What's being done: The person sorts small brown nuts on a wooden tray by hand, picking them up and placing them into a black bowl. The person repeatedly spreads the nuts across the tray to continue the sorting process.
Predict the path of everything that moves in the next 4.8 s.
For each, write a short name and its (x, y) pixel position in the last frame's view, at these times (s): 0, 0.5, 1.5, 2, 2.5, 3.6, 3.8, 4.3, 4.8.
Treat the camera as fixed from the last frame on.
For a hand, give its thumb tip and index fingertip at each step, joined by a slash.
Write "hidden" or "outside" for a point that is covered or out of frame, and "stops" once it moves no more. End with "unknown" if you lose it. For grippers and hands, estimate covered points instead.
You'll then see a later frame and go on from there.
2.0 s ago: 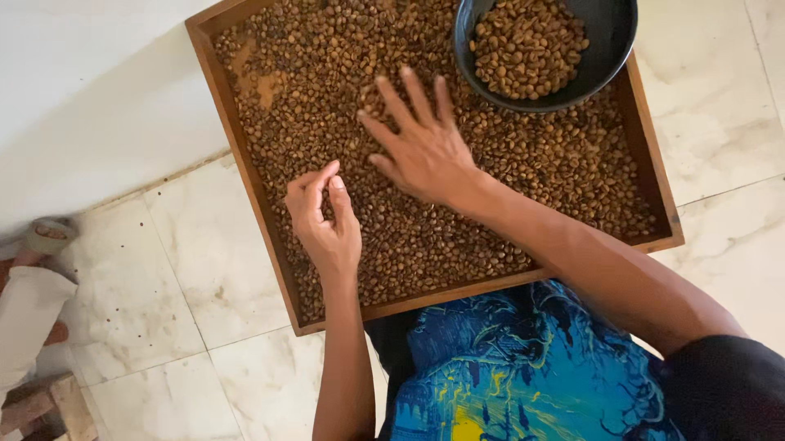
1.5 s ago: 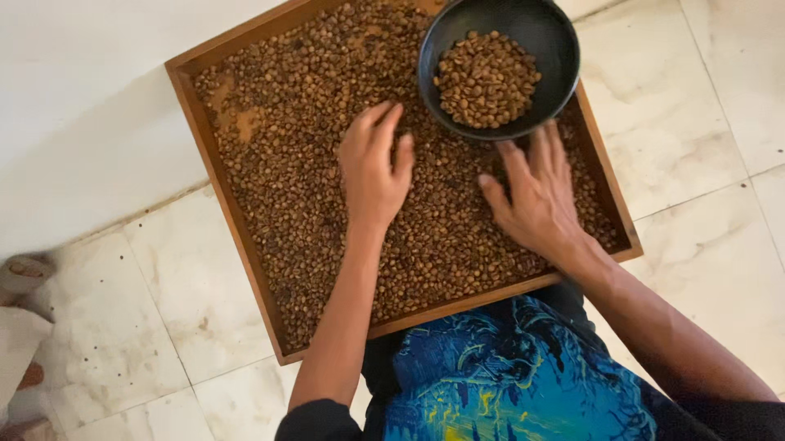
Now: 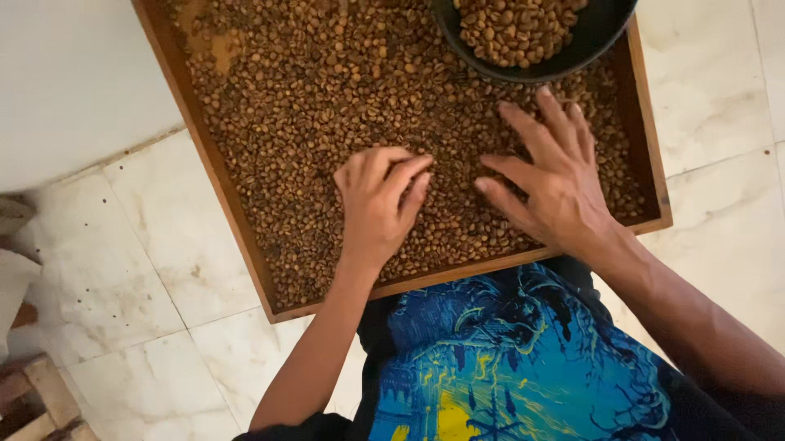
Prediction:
left hand: (429, 178)/(428, 161) (452, 162)/(432, 162) (524, 35)/(511, 2) (398, 162)/(397, 152) (382, 181)/(384, 169) (465, 59)/(457, 25) (378, 102)/(385, 89) (338, 142)/(347, 126) (336, 176)/(336, 158)
right hand: (479, 184)/(484, 162) (478, 162)/(477, 152) (569, 40)/outside (444, 190)/(441, 178) (464, 150)/(461, 138) (539, 53)/(551, 7) (423, 169)/(416, 160) (431, 149)/(420, 140) (534, 124)/(528, 104)

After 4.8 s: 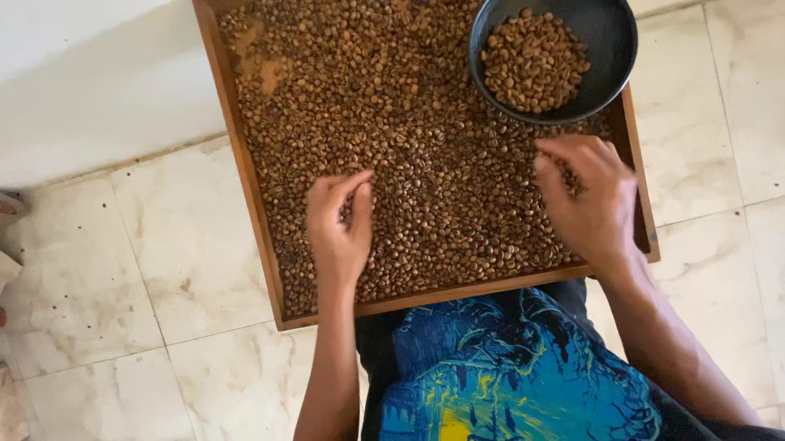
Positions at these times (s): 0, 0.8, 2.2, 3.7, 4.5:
left hand: (369, 189)/(369, 174) (395, 250)/(370, 211) (336, 137)/(308, 110) (396, 199)/(364, 159) (403, 129)/(386, 87)
right hand: (543, 159)/(539, 142) (461, 216)/(461, 168) (512, 163)/(529, 124) (430, 213)/(415, 184) (409, 141)/(406, 95)

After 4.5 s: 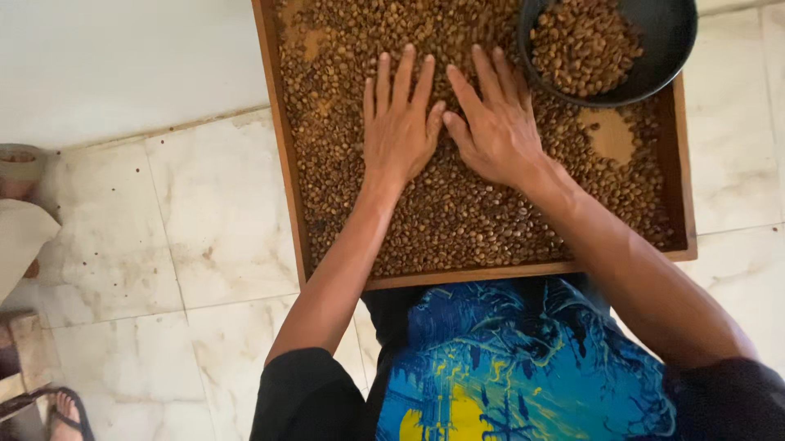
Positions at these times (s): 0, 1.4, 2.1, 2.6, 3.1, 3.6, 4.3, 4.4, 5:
left hand: (443, 103)/(430, 58) (374, 153)/(348, 113) (360, 198)/(365, 188) (390, 210)/(383, 208) (423, 182)/(417, 184) (532, 86)/(523, 82) (484, 149)/(481, 144) (494, 158)/(491, 151) (560, 184)/(559, 168)
right hand: (449, 113)/(451, 66) (450, 182)/(437, 143) (410, 190)/(411, 187) (427, 200)/(420, 190) (464, 177)/(457, 168) (625, 121)/(616, 104) (530, 172)/(528, 164) (538, 164)/(534, 161) (587, 178)/(584, 158)

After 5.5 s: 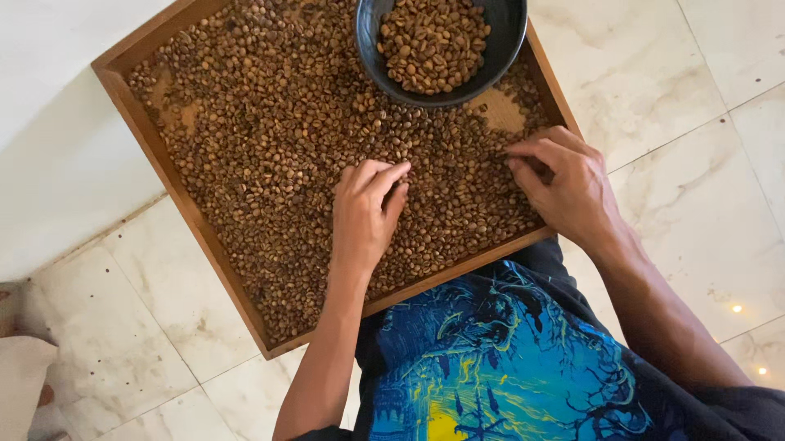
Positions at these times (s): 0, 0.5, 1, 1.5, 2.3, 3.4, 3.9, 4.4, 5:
left hand: (404, 185)/(407, 166) (427, 192)/(430, 179) (460, 201)/(454, 197) (464, 166)/(459, 151) (362, 192)/(364, 180) (308, 274)/(314, 259) (342, 269)/(349, 256) (341, 267)/(346, 248) (290, 274)/(311, 234)
right hand: (511, 163)/(505, 150) (484, 187)/(479, 171) (479, 189)/(478, 180) (506, 162)/(509, 146) (457, 186)/(441, 171) (352, 246)/(336, 242) (422, 217)/(410, 210) (414, 227)/(404, 219) (407, 219)/(400, 214)

